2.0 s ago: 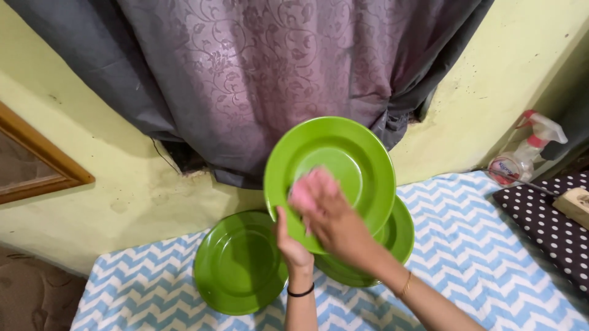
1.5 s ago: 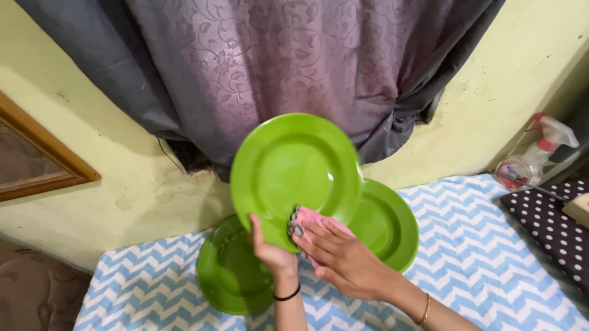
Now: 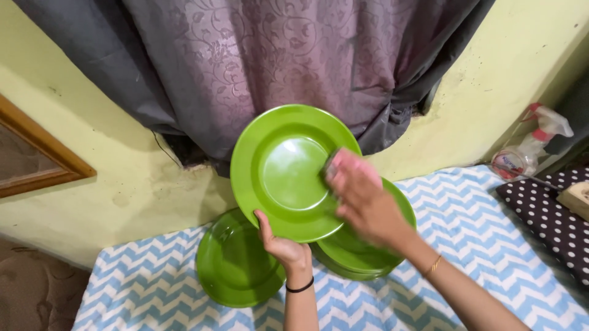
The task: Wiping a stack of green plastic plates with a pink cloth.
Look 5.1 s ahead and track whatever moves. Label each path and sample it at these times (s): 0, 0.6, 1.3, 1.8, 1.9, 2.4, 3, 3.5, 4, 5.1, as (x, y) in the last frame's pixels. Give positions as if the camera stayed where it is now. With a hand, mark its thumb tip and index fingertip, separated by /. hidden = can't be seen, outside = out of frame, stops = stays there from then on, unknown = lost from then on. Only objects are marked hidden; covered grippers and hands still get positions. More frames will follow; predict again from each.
green plastic plate: (297, 173) (339, 177) (329, 179) (345, 183) (340, 182) (332, 170) (331, 186) (300, 179) (310, 187) (332, 188)
pink cloth: (352, 175) (367, 115) (360, 156) (338, 171) (325, 202) (418, 172) (350, 158) (320, 204) (344, 165) (338, 152)
left hand: (255, 215)/(263, 195) (285, 208)/(297, 194) (273, 204)/(287, 189) (286, 203)/(302, 192) (275, 201)/(299, 182) (257, 193)/(253, 183) (270, 205)/(289, 192) (240, 206)/(258, 187) (254, 206)/(272, 191) (283, 203)/(294, 230)
right hand: (338, 209)/(333, 176) (341, 150)/(343, 110) (339, 190)/(332, 152) (321, 208)/(315, 166) (318, 249)/(305, 198) (385, 175)/(375, 161) (337, 186)/(333, 151) (314, 237)/(299, 202) (337, 205)/(325, 171) (330, 184)/(309, 157)

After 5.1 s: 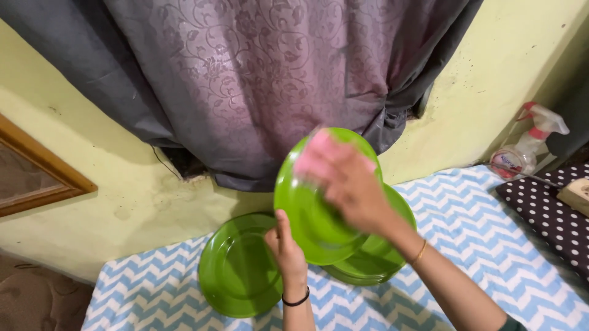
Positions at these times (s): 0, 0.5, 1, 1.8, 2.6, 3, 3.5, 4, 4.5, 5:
green plastic plate: (328, 196) (321, 196) (321, 196) (321, 194) (328, 198) (321, 198) (321, 196) (312, 194) (297, 194) (304, 193)
pink cloth: (329, 160) (316, 173) (321, 142) (299, 198) (312, 169) (307, 200) (311, 175) (306, 214) (316, 230) (317, 228)
left hand: (278, 212)/(291, 238) (279, 214)/(287, 239) (266, 225)/(274, 218) (260, 231)/(254, 220) (260, 236)/(297, 219) (257, 237)/(282, 223) (257, 236)/(293, 226) (241, 234)/(270, 208) (242, 219)/(262, 204) (248, 221)/(267, 205)
right hand: (323, 193)/(302, 166) (311, 206)/(296, 170) (320, 173)/(301, 155) (300, 215)/(280, 196) (310, 208)/(294, 187) (309, 226)/(289, 206) (310, 202)/(286, 188) (307, 243)/(290, 219) (316, 276)/(297, 243) (311, 275)/(292, 239)

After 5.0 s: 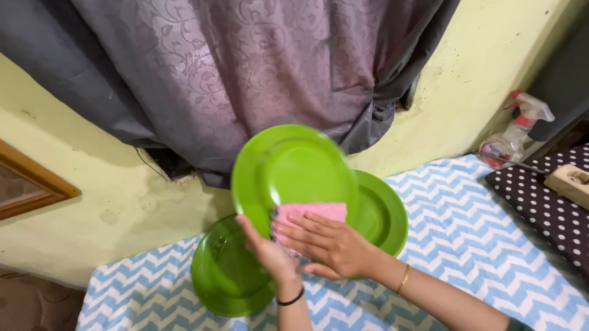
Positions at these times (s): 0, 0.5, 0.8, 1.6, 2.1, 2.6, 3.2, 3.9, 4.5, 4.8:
green plastic plate: (294, 190) (279, 187) (289, 184) (276, 181) (291, 182) (293, 194) (292, 187) (294, 188) (315, 191) (318, 193)
pink cloth: (307, 225) (314, 223) (308, 220) (324, 215) (345, 166) (341, 157) (352, 170) (343, 148) (316, 154) (300, 165)
left hand: (238, 220)/(258, 203) (219, 226)/(235, 200) (231, 222)/(244, 201) (223, 231)/(233, 206) (230, 218)/(247, 196) (229, 215)/(247, 200) (232, 219)/(249, 196) (232, 218)/(251, 199) (261, 208)/(280, 227) (265, 207)/(277, 234)
right hand: (303, 272)/(283, 237) (319, 261)/(294, 238) (315, 259)/(288, 237) (324, 249)/(308, 225) (344, 185)/(346, 149) (337, 184)/(332, 149) (342, 194)/(349, 154) (341, 173)/(337, 139) (324, 171)/(300, 148) (308, 180)/(289, 166)

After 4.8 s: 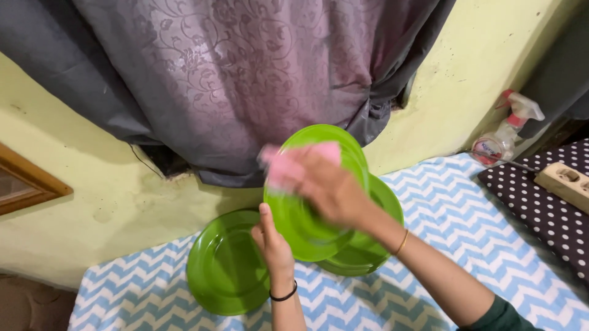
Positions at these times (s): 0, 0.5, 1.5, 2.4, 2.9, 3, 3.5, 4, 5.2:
green plastic plate: (316, 193) (313, 193) (310, 195) (294, 193) (292, 189) (306, 192) (286, 186) (293, 185) (317, 194)
pink cloth: (299, 165) (292, 169) (284, 200) (285, 216) (341, 156) (317, 179) (317, 208) (352, 153) (304, 160)
left hand: (263, 207)/(274, 235) (259, 211)/(277, 228) (242, 229)/(244, 215) (236, 235)/(268, 230) (229, 217)/(248, 195) (242, 214)/(257, 201) (222, 217)/(242, 195) (232, 218)/(252, 197) (266, 209)/(282, 234)
right hand: (307, 180)/(288, 166) (296, 188)/(279, 168) (292, 219)/(274, 203) (290, 248)/(274, 229) (343, 175)/(329, 152) (320, 200)/(307, 178) (322, 227)/(306, 207) (350, 177)/(336, 151) (313, 181)/(296, 172)

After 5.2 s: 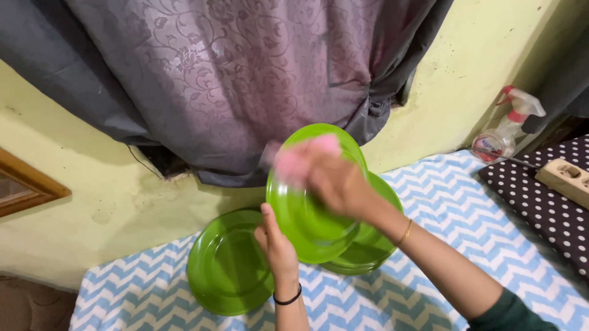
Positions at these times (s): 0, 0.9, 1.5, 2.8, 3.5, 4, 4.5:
green plastic plate: (317, 193) (286, 188) (293, 184) (282, 184) (307, 196) (266, 181) (314, 193)
pink cloth: (302, 159) (295, 224) (303, 225) (343, 165) (296, 166) (323, 213) (310, 152)
left hand: (265, 208)/(282, 233) (228, 218)/(243, 208) (233, 219)/(246, 199) (222, 222)/(240, 194) (251, 218)/(266, 215) (207, 228)/(221, 197) (253, 215)/(272, 199)
right hand: (311, 180)/(294, 170) (302, 253)/(294, 241) (312, 253)/(305, 243) (336, 190)/(340, 150) (299, 196)/(279, 166) (329, 244)/(314, 227) (313, 180)/(290, 153)

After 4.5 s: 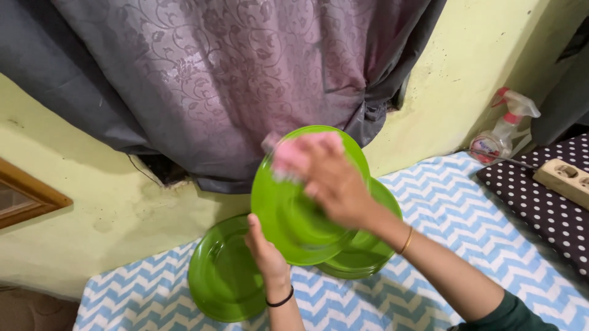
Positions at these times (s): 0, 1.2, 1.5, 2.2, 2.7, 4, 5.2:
green plastic plate: (310, 195) (301, 190) (309, 184) (325, 193) (298, 188) (301, 191) (254, 189)
pink cloth: (304, 154) (309, 218) (352, 167) (311, 167) (298, 218) (290, 211) (311, 199)
left hand: (250, 218)/(269, 202) (233, 215)/(254, 193) (235, 212)/(239, 189) (273, 221)/(279, 213) (255, 227)/(262, 209) (257, 234)/(267, 225) (230, 243)/(234, 223)
right hand: (308, 183)/(285, 156) (318, 243)/(300, 234) (362, 194)/(346, 175) (298, 213)/(293, 172) (301, 266)/(284, 226) (289, 259)/(272, 218) (313, 244)/(299, 207)

